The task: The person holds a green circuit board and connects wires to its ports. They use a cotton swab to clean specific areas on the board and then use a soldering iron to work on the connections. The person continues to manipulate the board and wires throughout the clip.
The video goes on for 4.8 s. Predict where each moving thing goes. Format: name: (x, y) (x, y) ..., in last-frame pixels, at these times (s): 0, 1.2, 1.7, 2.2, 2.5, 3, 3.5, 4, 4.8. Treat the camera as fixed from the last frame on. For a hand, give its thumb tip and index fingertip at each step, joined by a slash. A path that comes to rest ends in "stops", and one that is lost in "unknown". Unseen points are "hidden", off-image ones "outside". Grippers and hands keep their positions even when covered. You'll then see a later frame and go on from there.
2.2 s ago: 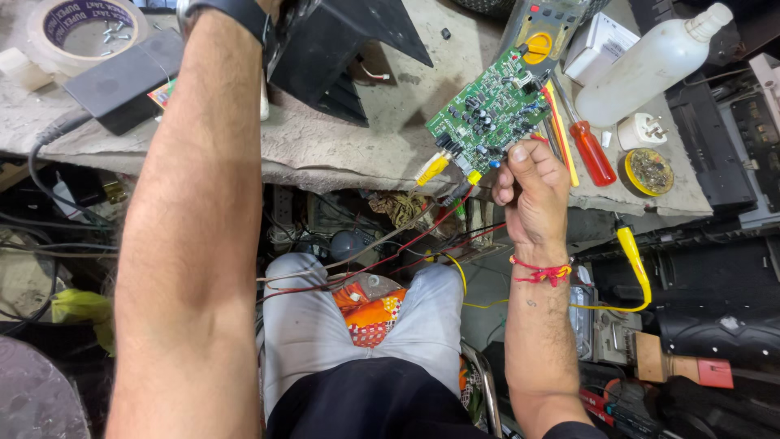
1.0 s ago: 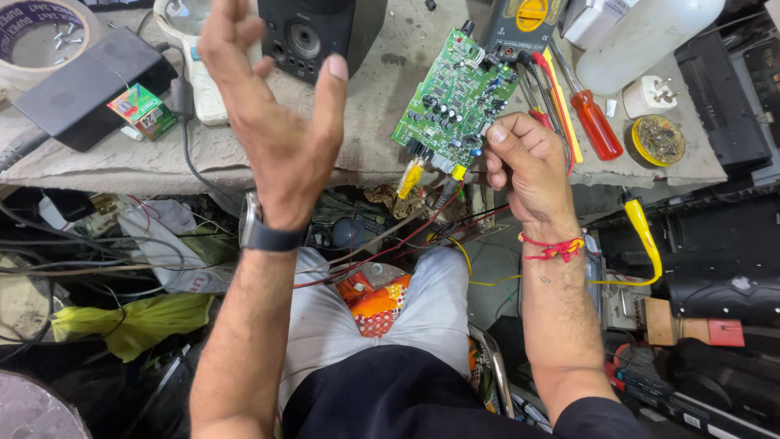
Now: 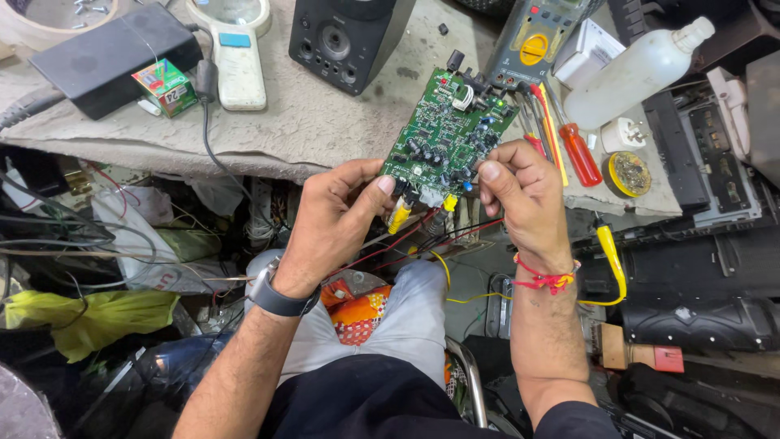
green circuit board: (448, 134) (424, 224) (407, 264) (432, 250) (432, 245) (423, 245) (425, 242) (422, 245) (421, 248)
left hand: (387, 183)/(397, 170) (449, 295)/(456, 251) (458, 310)/(463, 267) (477, 291)/(480, 256) (477, 287)/(481, 253) (464, 289)/(468, 253) (465, 285)/(470, 250) (467, 282)/(477, 249) (469, 294)/(486, 259)
right hand: (488, 166)/(486, 169) (445, 175)/(446, 183) (401, 225)/(401, 224) (420, 212)/(427, 209) (422, 203)/(430, 201) (414, 202)/(425, 199) (413, 198)/(424, 197) (406, 202)/(421, 200) (411, 206)/(420, 205)

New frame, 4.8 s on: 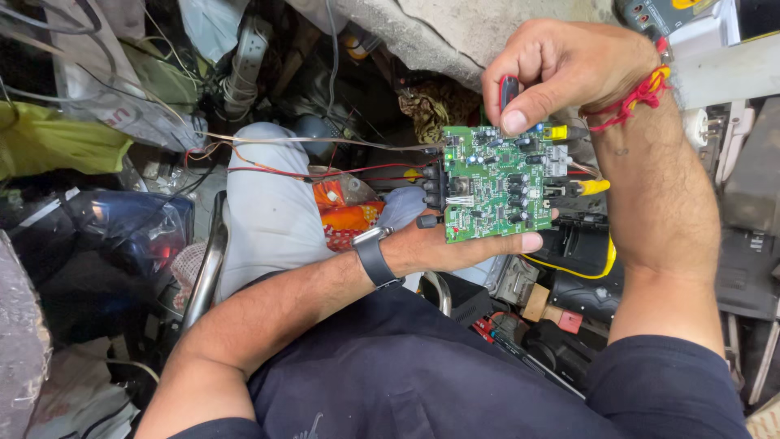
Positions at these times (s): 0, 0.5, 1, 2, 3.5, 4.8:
green circuit board: (495, 180) (471, 129) (556, 63) (548, 50) (529, 62) (537, 57)
cotton swab: hidden hidden (603, 83) (603, 83) (586, 60) (588, 67)
left hand: (534, 241)/(553, 212) (478, 213)/(494, 186) (504, 130)/(492, 59) (506, 126)/outside (474, 126)/(514, 8) (481, 121)/(521, 2)
right hand: (510, 132)/(510, 133) (517, 85)/(509, 90) (592, 94)/(574, 106) (554, 117)/(531, 107) (587, 60)/(615, 30) (586, 65)/(611, 46)

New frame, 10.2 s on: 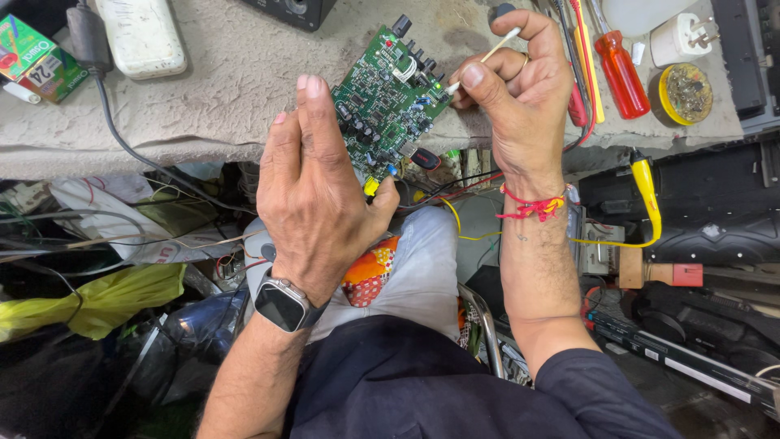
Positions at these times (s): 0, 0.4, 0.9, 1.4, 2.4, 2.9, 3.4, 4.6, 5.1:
green circuit board: (389, 96) (389, 96) (390, 95) (389, 95) (390, 96) (392, 94) (399, 93) (403, 94) (434, 117)
cotton swab: (484, 59) (481, 59) (482, 59) (482, 58) (484, 59) (486, 59) (494, 60) (495, 62) (517, 83)
left hand: (381, 172)/(309, 96) (382, 169)/(314, 96) (382, 168)/(316, 95) (381, 168)/(314, 97) (384, 169)/(315, 96) (384, 169)/(319, 93) (390, 167)/(330, 91) (394, 170)/(337, 97) (417, 182)/(378, 121)

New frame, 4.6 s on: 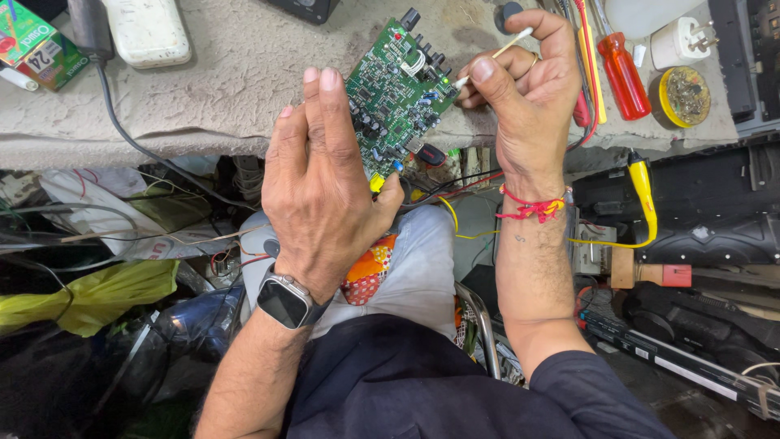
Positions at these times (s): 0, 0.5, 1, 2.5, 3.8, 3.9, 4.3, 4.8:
green circuit board: (397, 89) (430, 112) (540, 196) outside (748, 262) stops
cotton swab: (495, 56) (518, 78) (608, 148) outside outside stops
left hand: (389, 169)/(326, 91) (414, 182)/(370, 116) (504, 246)/(512, 208) (711, 284)/outside (673, 307)/outside (676, 308)/outside (670, 308)/outside (670, 308)/outside
right hand: (480, 65)/(513, 32) (506, 87)/(535, 61) (603, 157)/(635, 111) outside outside stops

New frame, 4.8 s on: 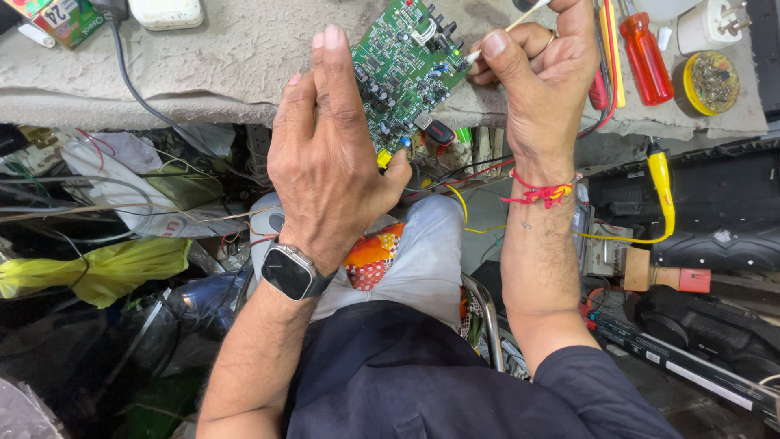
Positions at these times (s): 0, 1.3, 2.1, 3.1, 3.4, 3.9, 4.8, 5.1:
green circuit board: (405, 68) (408, 59) (407, 53) (486, 45) (485, 32) (471, 47) stops
cotton swab: (508, 28) (513, 21) (507, 17) (568, 26) (564, 14) (552, 12) hidden hidden
left hand: (395, 147)/(328, 54) (398, 139)/(330, 38) (396, 133)/(329, 35) (468, 124)/outside (467, 118)/outside (461, 141)/(441, 6) (441, 162)/(453, 148) (425, 150)/(429, 145)
right hand: (491, 36)/outside (494, 30)/outside (491, 23)/outside (571, 19)/outside (564, 10)/outside (558, 5)/outside (602, 58)/(626, 55) (567, 132)/(586, 129)

